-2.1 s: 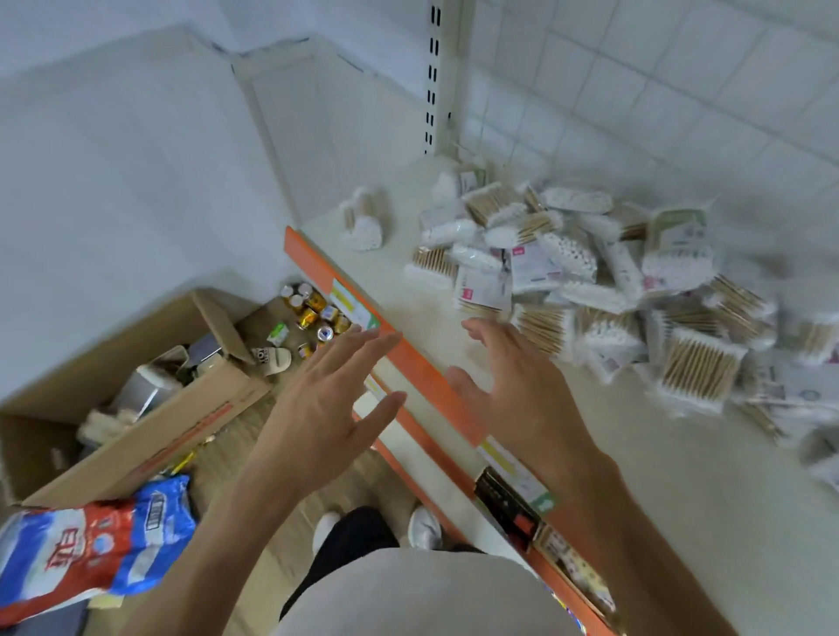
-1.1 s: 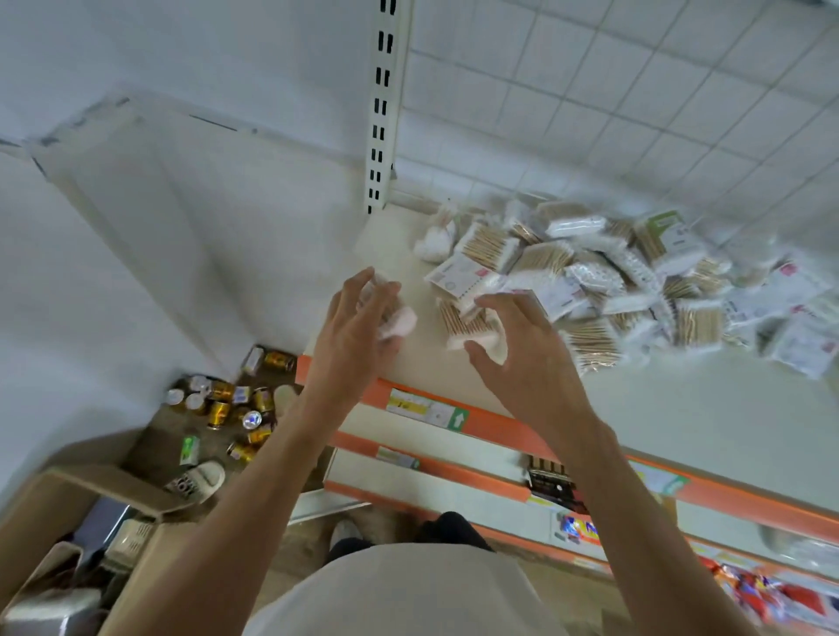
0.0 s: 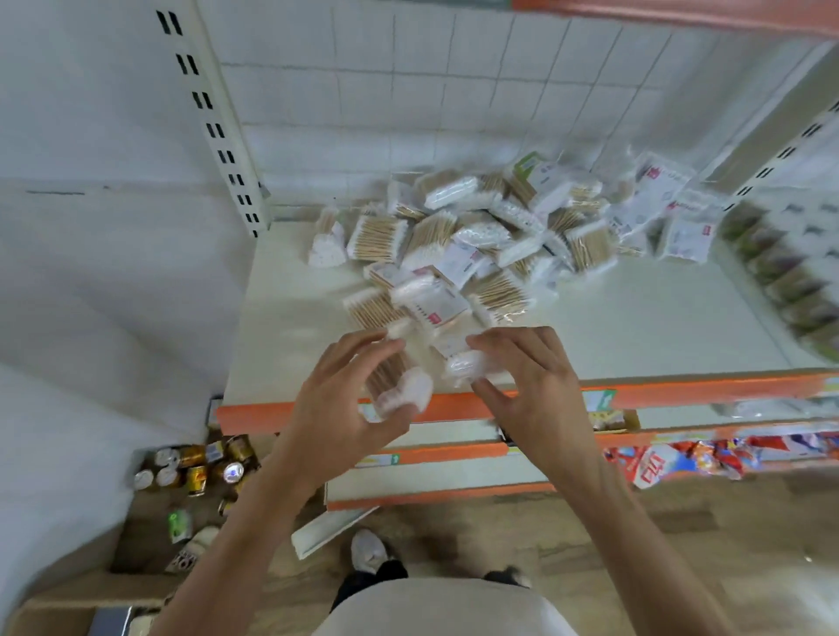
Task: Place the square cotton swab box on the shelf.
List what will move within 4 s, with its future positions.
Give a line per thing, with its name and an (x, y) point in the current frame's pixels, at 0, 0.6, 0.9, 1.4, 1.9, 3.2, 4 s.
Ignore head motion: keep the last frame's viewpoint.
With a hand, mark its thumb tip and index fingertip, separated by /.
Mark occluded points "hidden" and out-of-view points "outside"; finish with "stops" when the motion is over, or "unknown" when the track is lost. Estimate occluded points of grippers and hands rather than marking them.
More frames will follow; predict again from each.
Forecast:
heart-shaped cotton swab box: (397, 380) (693, 449) (816, 474) outside outside outside outside
square cotton swab pack: (463, 351) (726, 437) (836, 476) outside outside outside outside
left hand: (413, 407)/(402, 347) (702, 478)/(691, 416) (814, 504)/(807, 441) outside outside outside outside
right hand: (485, 376)/(478, 341) (761, 456)/(771, 434) outside outside outside outside outside

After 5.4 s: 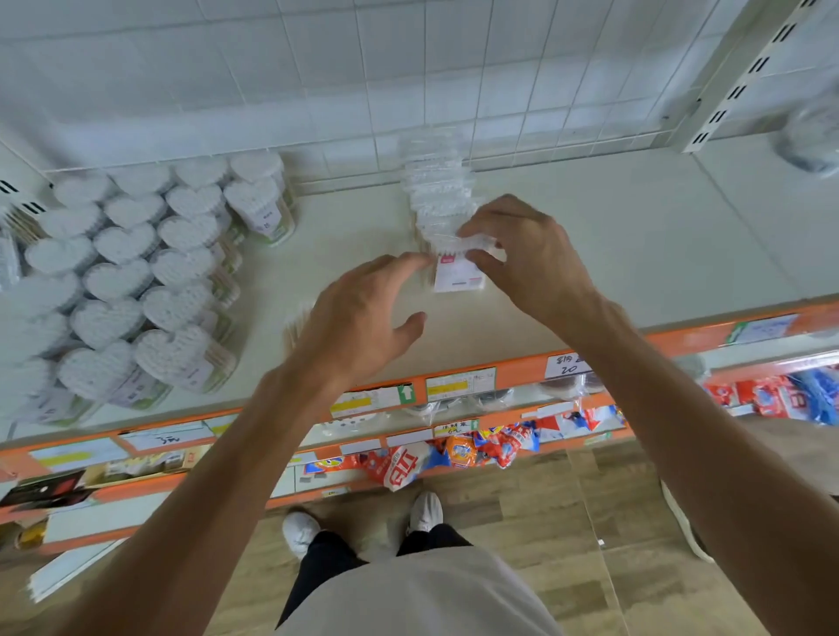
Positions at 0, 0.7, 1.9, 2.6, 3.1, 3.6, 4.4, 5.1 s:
heart-shaped cotton swab box: (300, 328) hidden (311, 364) (322, 330) (260, 234) (251, 233) (246, 237) (161, 250)
left hand: (424, 313)/(428, 253) (391, 330)/(392, 275) (325, 370)/(320, 307) (306, 351)/(304, 299) (199, 274)/(186, 213) (192, 294)/(179, 228) (145, 375)/(131, 301) (82, 423)/(56, 344)
right hand: (477, 256)/(466, 233) (472, 260)/(461, 235) (329, 377)/(314, 323) (324, 365)/(332, 302) (247, 258)/(273, 203) (239, 260)/(274, 203) (250, 259)/(254, 217) (129, 361)/(123, 271)

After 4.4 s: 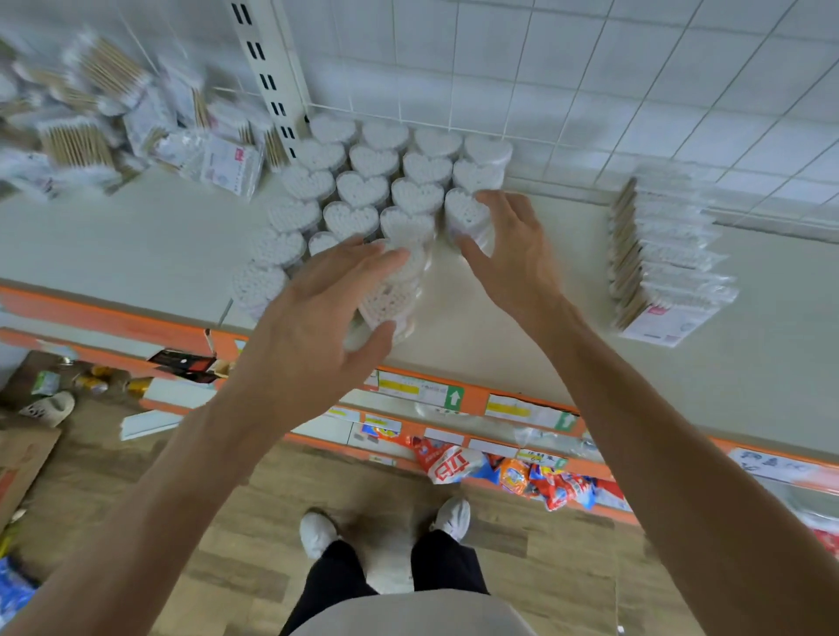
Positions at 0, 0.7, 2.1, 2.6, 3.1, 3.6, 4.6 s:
left hand: (385, 323)/(394, 253) (319, 343)/(329, 270) outside outside outside outside outside
right hand: (462, 240)/(477, 202) (371, 304)/(393, 223) outside outside outside outside outside

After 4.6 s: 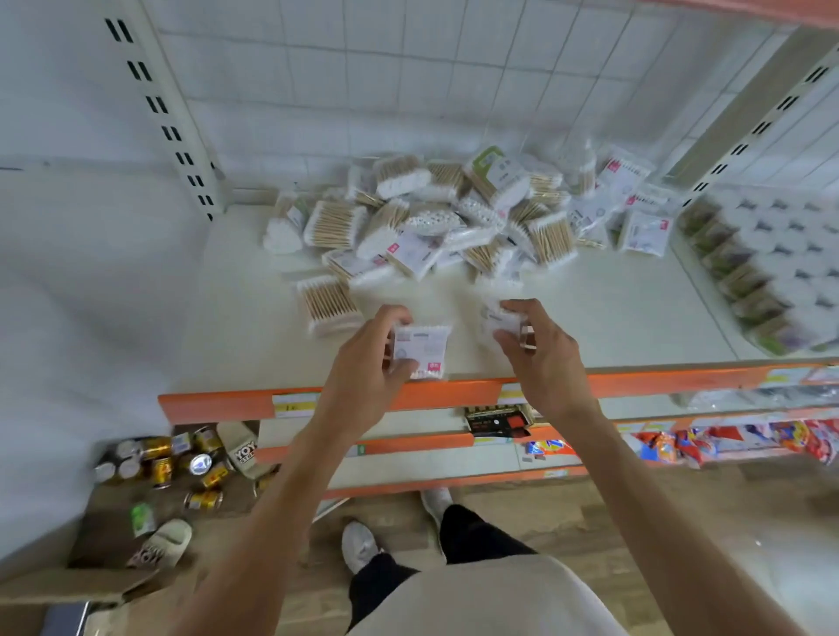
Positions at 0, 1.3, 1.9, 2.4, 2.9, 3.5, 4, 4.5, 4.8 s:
square cotton swab pack: (419, 351) outside outside outside outside outside outside outside outside
square cotton swab pack: (506, 325) outside outside outside outside outside outside outside outside
left hand: (415, 360)/(410, 320) outside outside outside outside outside outside outside outside
right hand: (500, 330)/(503, 309) outside outside outside outside outside outside outside outside

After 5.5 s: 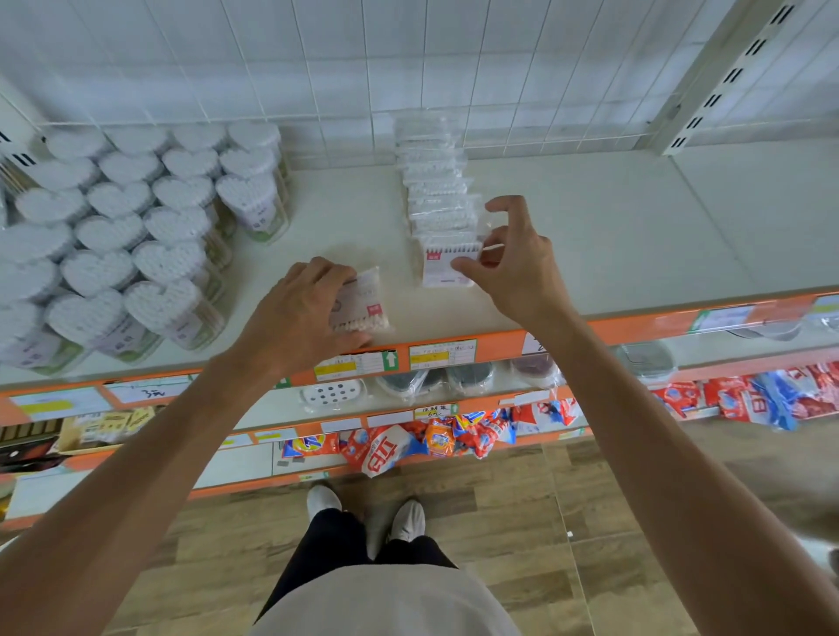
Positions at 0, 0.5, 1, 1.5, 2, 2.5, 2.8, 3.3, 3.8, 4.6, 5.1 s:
square cotton swab pack: (358, 303) (334, 313) (359, 331) (355, 340) (424, 309) (459, 278) stops
left hand: (371, 337)/(352, 277) (353, 353)/(329, 281) (370, 386)/(343, 276) (364, 353)/(361, 305) (376, 349)/(366, 278) (381, 351)/(390, 296) (375, 350)/(380, 295) (374, 377)/(382, 320) (71, 609)/(45, 536) outside outside
right hand: (455, 260)/(486, 212) (468, 275)/(495, 210) (385, 330)/(396, 305) (387, 355)/(381, 309) (437, 322)/(458, 313) (467, 289)/(485, 287) (468, 288)/(485, 295) (452, 348)/(488, 296) (130, 558)/(169, 451) outside outside

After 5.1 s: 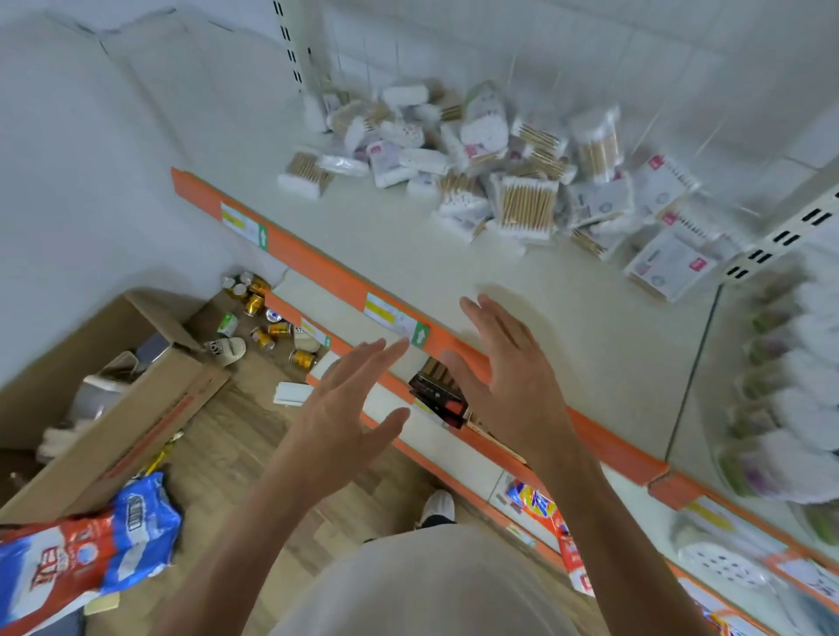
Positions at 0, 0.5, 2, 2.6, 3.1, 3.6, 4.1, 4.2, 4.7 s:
square cotton swab pack: (305, 173) (305, 173) (275, 159) (271, 163) (313, 210) (444, 382) outside outside outside
square cotton swab pack: (343, 161) (343, 161) (333, 169) (320, 192) (373, 239) (508, 426) outside outside outside
left hand: (403, 409)/(402, 334) (361, 304)/(365, 249) (267, 163)/(269, 135) (263, 169)/(269, 138) (305, 217)/(313, 184) (432, 385)/(457, 348) (633, 632)/(694, 619) outside outside
right hand: (449, 349)/(465, 301) (410, 293)/(435, 257) (307, 191)/(333, 174) (303, 203)/(335, 156) (378, 242)/(387, 224) (513, 441)/(538, 427) outside outside outside

